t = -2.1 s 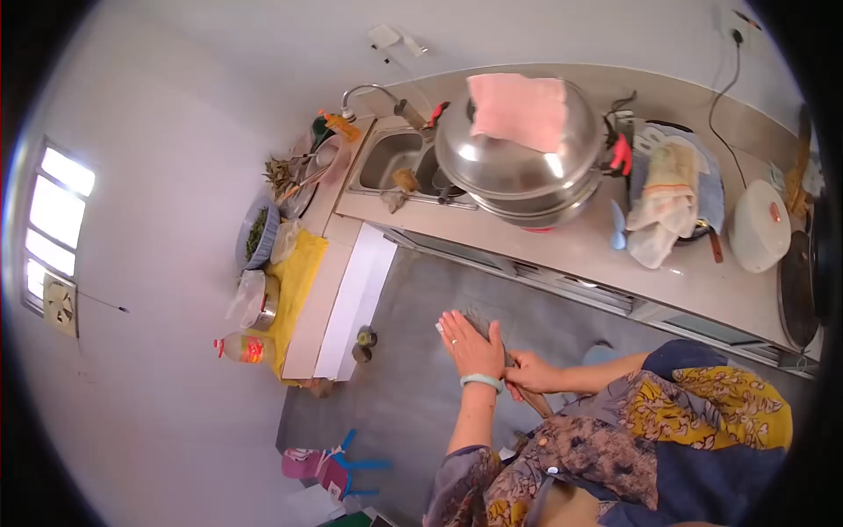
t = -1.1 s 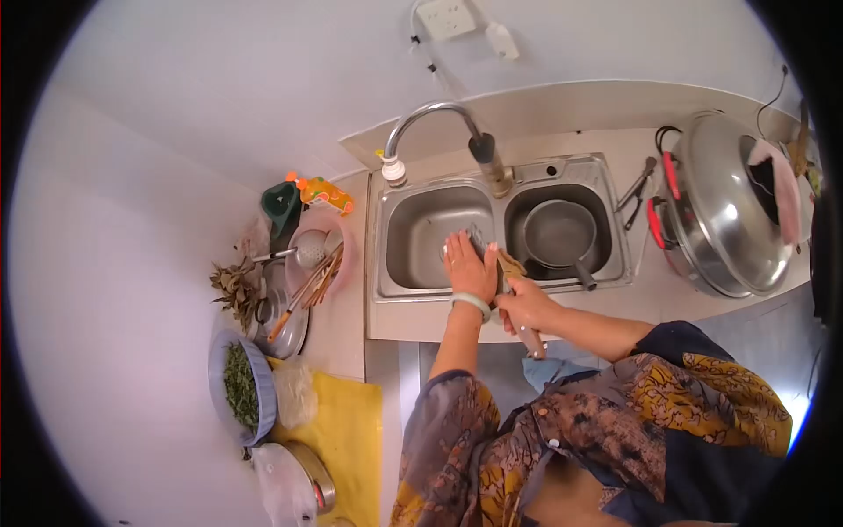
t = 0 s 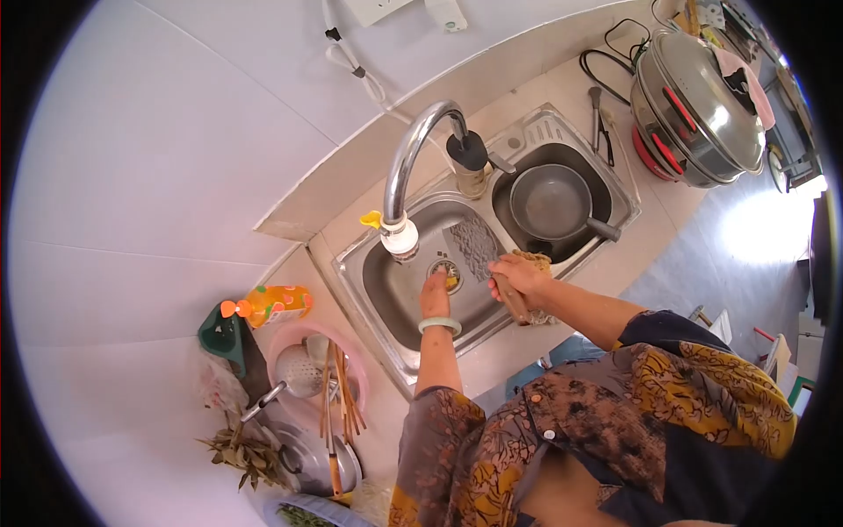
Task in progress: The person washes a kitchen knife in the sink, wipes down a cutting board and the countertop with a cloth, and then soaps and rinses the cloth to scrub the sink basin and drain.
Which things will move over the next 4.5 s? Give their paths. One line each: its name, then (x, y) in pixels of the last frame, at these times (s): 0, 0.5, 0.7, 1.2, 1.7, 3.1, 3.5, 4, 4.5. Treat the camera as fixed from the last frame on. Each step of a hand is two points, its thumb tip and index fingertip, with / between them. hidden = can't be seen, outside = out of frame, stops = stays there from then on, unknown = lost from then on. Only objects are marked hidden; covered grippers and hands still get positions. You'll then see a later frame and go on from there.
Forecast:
cleaver with wooden handle: (489, 263) (473, 282) (470, 278) (464, 272) (464, 256) (479, 227) (468, 233) (448, 262) (446, 274)
left hand: (443, 267)/(443, 270) (456, 276)/(456, 273) (453, 277)/(453, 272) (445, 273)/(445, 267) (446, 260)/(446, 258) (407, 231)/(421, 231) (401, 237)/(403, 236) (462, 263)/(456, 262) (456, 290)/(454, 292)
right hand: (489, 266)/(492, 271) (483, 279)/(484, 291) (523, 176)/(514, 197) (521, 201)/(517, 210) (497, 276)/(493, 284) (517, 254)/(520, 243) (501, 256)/(505, 251) (474, 292)/(468, 271) (528, 273)/(518, 256)

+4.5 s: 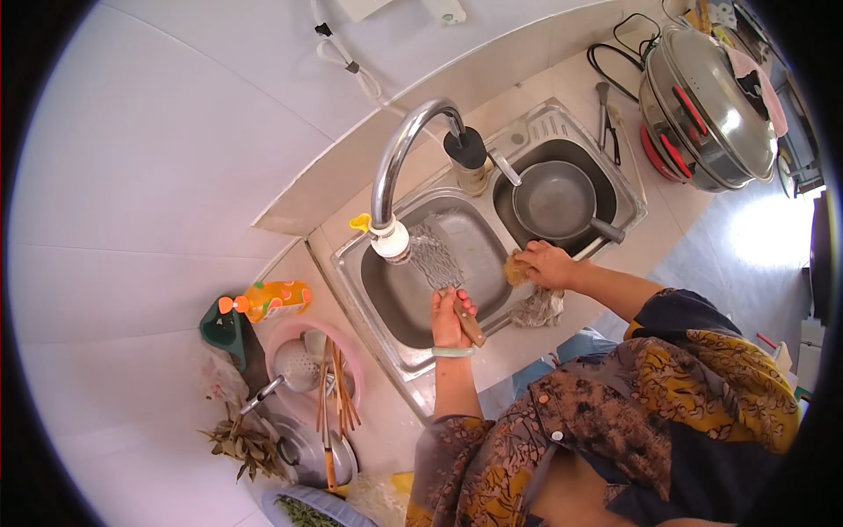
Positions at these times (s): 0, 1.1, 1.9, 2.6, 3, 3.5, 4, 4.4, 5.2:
cleaver with wooden handle: (443, 274) (438, 290) (443, 259) (432, 295) (441, 272) (430, 288) (430, 277) (422, 252) (444, 290)
tan loofah sponge: (520, 270) (420, 277) (423, 277) (459, 217) (425, 284) (478, 248) (516, 283) stops
left hand: (452, 290)/(451, 292) (451, 314)/(450, 313) (444, 312)/(431, 297) (439, 338)/(429, 327) (440, 320)/(432, 308) (438, 325)/(426, 318) (425, 301)/(432, 295) (410, 263)/(421, 255) (428, 298)/(438, 296)
right hand: (527, 273)/(517, 256) (436, 283)/(426, 268) (437, 286)/(430, 271) (466, 224)/(467, 211) (438, 296)/(433, 281) (489, 259)/(484, 248) (528, 292)/(518, 284) (531, 218)/(530, 205) (516, 178)/(513, 162)

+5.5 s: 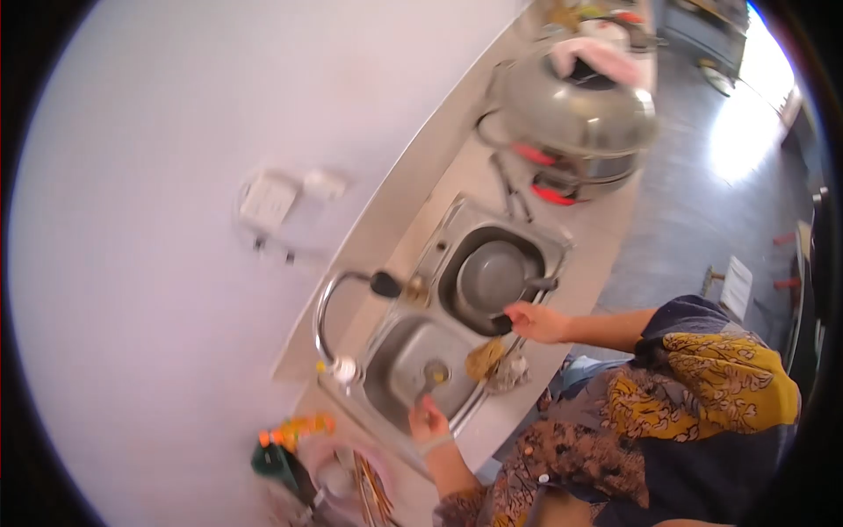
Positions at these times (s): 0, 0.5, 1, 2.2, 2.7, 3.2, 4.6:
cleaver with wooden handle: (425, 393) hidden hidden (733, 152) (740, 102) (716, 62) (651, 31)
left hand: (413, 406)/(416, 402) (413, 405)/(427, 394) (453, 405)/(459, 398) (741, 164)/(729, 156) (743, 106)/(735, 106) (717, 63)/(716, 67) (664, 29)/(659, 33)
right hand: (515, 330)/(509, 312) (701, 390)/(702, 382) (738, 390)/(735, 379) (784, 280)/(782, 281) (781, 225)/(781, 229) (751, 128)/(748, 128) (610, 15)/(610, 16)

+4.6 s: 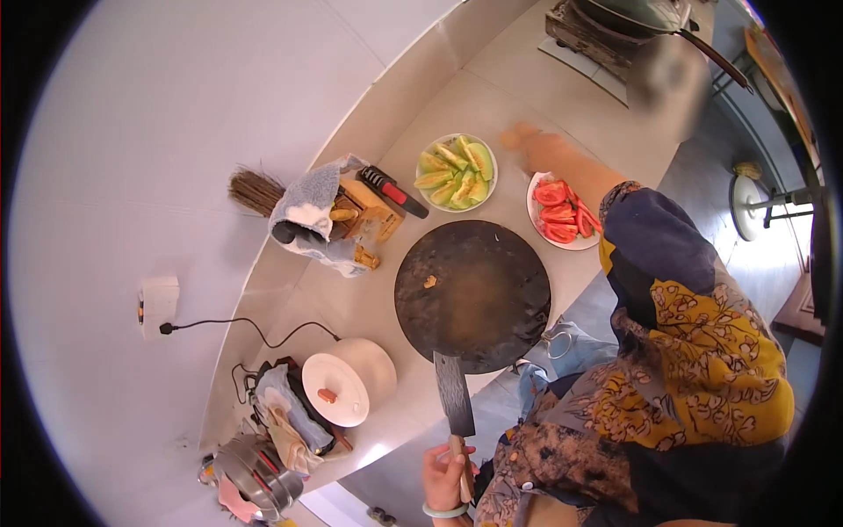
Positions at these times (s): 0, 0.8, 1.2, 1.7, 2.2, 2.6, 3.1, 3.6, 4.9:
cleaver with wooden handle: (456, 414) (425, 393) (416, 400) (409, 393) (420, 415) (419, 416) (400, 396) (420, 392) (418, 406)
small beige wiping cloth: hidden (426, 314) (421, 363) (422, 406) (410, 397) (452, 417) (445, 413) (434, 332) (416, 363)
left hand: (462, 456)/(449, 445) (436, 435)/(424, 424) (422, 437)/(413, 426) (410, 431)/(405, 419) (427, 452)/(415, 440) (401, 465)/(406, 446) (393, 435)/(401, 425) (436, 428)/(421, 418) (433, 444)/(418, 434)
right hand: (529, 162)/(535, 157) (492, 236)/(487, 223) (464, 329)/(450, 313) (451, 396)/(433, 387) (435, 383)/(415, 372) (448, 346)/(433, 338) (459, 392)/(450, 391) (457, 260)/(448, 247) (437, 358)/(428, 348)

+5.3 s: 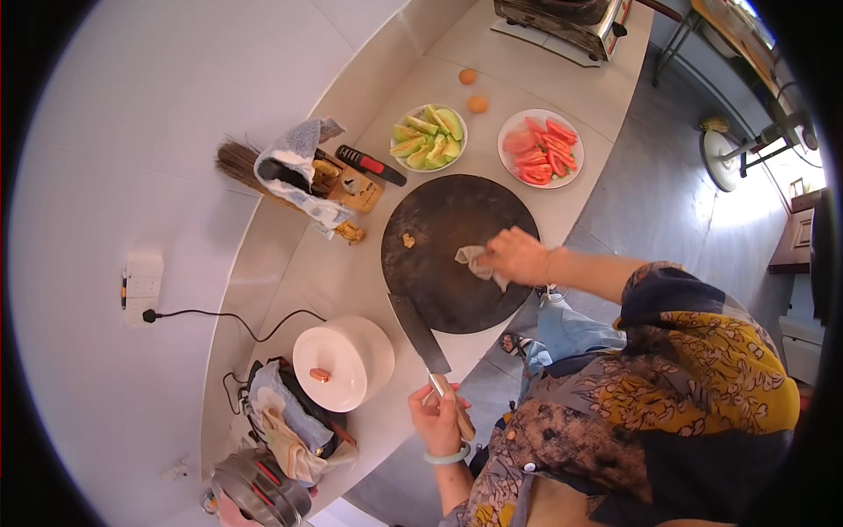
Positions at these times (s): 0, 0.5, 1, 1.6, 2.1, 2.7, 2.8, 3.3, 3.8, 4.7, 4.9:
cleaver with wooden handle: (427, 348) (428, 331) (429, 348) (426, 344) (430, 349) (417, 381) (413, 384) (415, 373) (431, 313) (456, 226) (460, 226)
small beige wiping cloth: (479, 263) (480, 202) (490, 254) (479, 257) (471, 241) (445, 322) (412, 294) (443, 333) (526, 258) (515, 234) (514, 241)
left hand: (450, 393)/(431, 385) (451, 373)/(433, 364) (450, 392)/(434, 384) (444, 390)/(427, 382) (451, 395)/(433, 386) (442, 428)/(422, 420) (440, 430)/(421, 422) (441, 417)/(423, 409) (471, 350)/(450, 345) (502, 247)/(475, 237) (507, 250)/(487, 241)
right hand: (500, 268)/(486, 264) (497, 203)/(481, 195) (509, 271)/(493, 250) (485, 242)/(483, 227) (489, 254)/(482, 235) (450, 316)/(445, 313) (425, 289)/(418, 286) (454, 341)/(444, 337) (533, 258)/(516, 254) (527, 234)/(519, 227) (529, 246)/(518, 233)

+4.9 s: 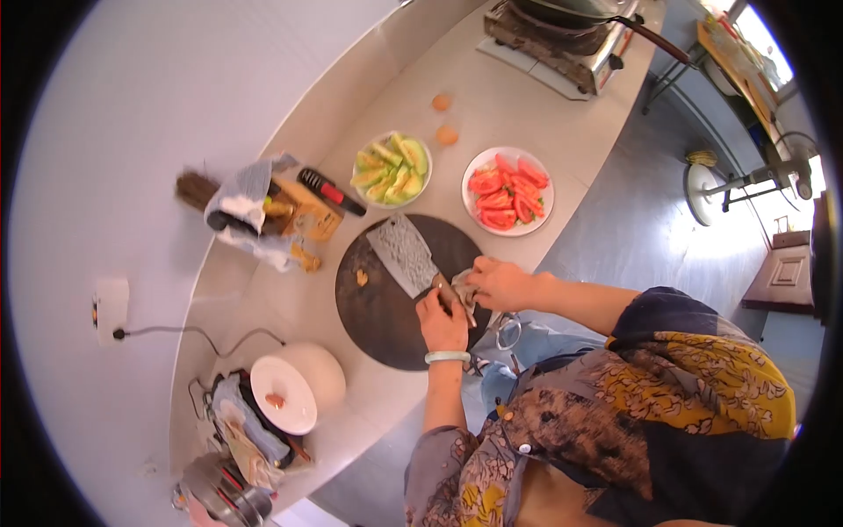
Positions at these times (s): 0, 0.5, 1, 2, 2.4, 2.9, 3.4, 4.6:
small beige wiping cloth: (465, 292) (477, 317) (401, 399) (452, 375) (385, 399) (388, 433) (355, 418) outside
left hand: (457, 300)/(437, 289) (441, 421)/(433, 410) (408, 476)/(400, 468) (411, 495)/(404, 488) (416, 502)/(408, 495) outside outside outside
right hand: (480, 300)/(470, 284) (491, 323)/(483, 316) (411, 400)/(402, 393) (468, 384)/(466, 375) (396, 398)/(387, 395) (394, 431)/(387, 426) (363, 422)/(353, 411) outside

